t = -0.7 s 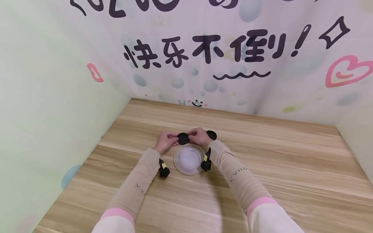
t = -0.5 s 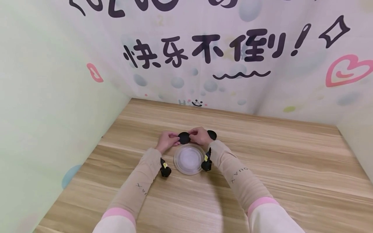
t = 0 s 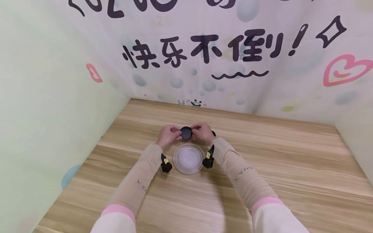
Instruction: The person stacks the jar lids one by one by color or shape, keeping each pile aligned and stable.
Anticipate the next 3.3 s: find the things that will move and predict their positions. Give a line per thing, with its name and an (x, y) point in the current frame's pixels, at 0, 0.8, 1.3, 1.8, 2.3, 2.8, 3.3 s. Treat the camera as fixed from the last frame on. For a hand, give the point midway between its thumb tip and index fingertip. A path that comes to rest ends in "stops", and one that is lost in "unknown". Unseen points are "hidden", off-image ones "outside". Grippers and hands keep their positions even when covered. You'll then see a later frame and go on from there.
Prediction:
black jar lid: (186, 133) (203, 129) (208, 131) (209, 133) (209, 134) (209, 134) hidden
left hand: (181, 132) (197, 128) (203, 130) stops
right hand: (191, 129) (208, 126) (213, 128) (214, 130) stops

